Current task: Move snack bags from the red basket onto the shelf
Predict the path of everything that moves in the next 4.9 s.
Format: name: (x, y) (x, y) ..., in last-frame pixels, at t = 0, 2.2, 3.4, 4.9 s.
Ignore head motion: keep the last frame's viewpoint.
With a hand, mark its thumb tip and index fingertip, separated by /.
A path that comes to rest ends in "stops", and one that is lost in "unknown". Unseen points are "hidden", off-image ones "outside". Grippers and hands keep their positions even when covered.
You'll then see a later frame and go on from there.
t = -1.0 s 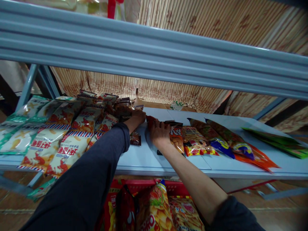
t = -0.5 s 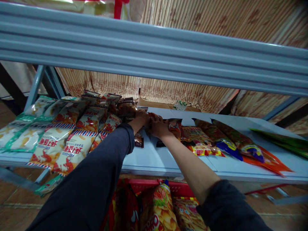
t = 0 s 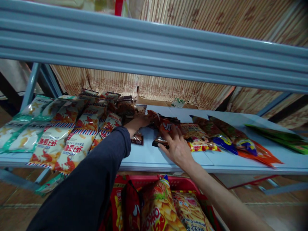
dark orange-brown snack bag: (166, 131) (164, 127) (163, 123) (162, 118)
left hand: (153, 119)/(152, 117) (145, 120)/(146, 116) (141, 118)/(141, 115) (146, 116)/(148, 110)
right hand: (161, 144)/(163, 131) (160, 134)/(165, 121) (151, 128)/(153, 121) (157, 130)/(159, 117)

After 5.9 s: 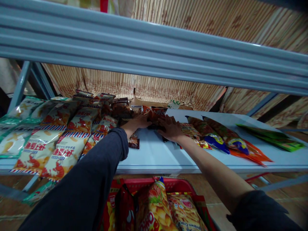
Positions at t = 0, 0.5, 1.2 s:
left hand: (151, 123)/(151, 114) (152, 130)/(156, 117) (152, 126)/(153, 116)
right hand: (159, 129)/(159, 119) (166, 140)/(163, 122) (170, 129)/(169, 121)

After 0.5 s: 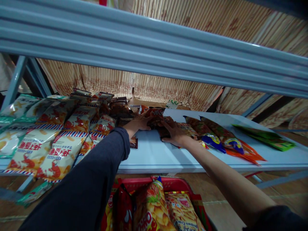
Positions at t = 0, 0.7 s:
right hand: (164, 139)/(161, 122) (169, 129)/(168, 121)

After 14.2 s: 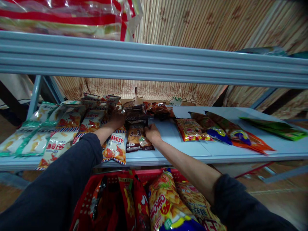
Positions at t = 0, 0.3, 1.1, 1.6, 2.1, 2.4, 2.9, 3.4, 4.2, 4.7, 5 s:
yellow and blue chip bag: (166, 204) (166, 204) (166, 204) (166, 204) (168, 207) (168, 209) (167, 218) (168, 226) outside outside outside
red snack bag with black edge: (141, 205) (141, 205) (141, 205) (141, 205) (141, 205) (141, 205) (141, 205) (139, 200) (139, 215) (146, 208) (146, 195)
red, green and yellow snack packet: (127, 199) (127, 199) (127, 199) (127, 199) (127, 199) (127, 199) (127, 199) (127, 199) hidden hidden (125, 214)
left hand: (124, 118)/(125, 119) (123, 117)/(124, 118) (132, 119)/(132, 120) (149, 158)/(154, 156) outside/(161, 219) outside outside outside (126, 221)/(131, 218) (138, 219)/(141, 211) outside
right hand: (146, 127)/(147, 127) (147, 128)/(148, 128) (145, 127)/(145, 125) (161, 141)/(158, 137) (173, 186)/(168, 187) (193, 212)/(175, 208) (190, 221)/(175, 217) (190, 218)/(175, 218) outside/(171, 230) outside/(155, 218) (170, 220)/(165, 210)

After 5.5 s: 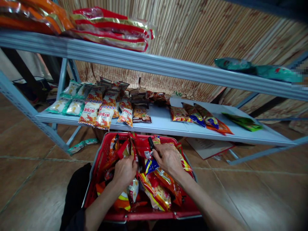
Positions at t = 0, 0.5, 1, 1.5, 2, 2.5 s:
red snack bag with black edge: (144, 148) (143, 151) (150, 150) (156, 145) (142, 148) (137, 149)
red, green and yellow snack packet: (132, 150) (132, 145) (138, 143) (139, 145) (132, 148) hidden
left hand: (133, 161)/(133, 163) (133, 156)/(136, 159) (144, 164)/(148, 163) (142, 164)/(145, 165) (132, 161)/(134, 161) (128, 158)/(129, 158)
right hand: (155, 150)/(154, 149) (151, 154)/(149, 148) (156, 156)/(152, 138) (163, 149)/(165, 138) (154, 165)/(144, 155) (141, 181)/(130, 175)

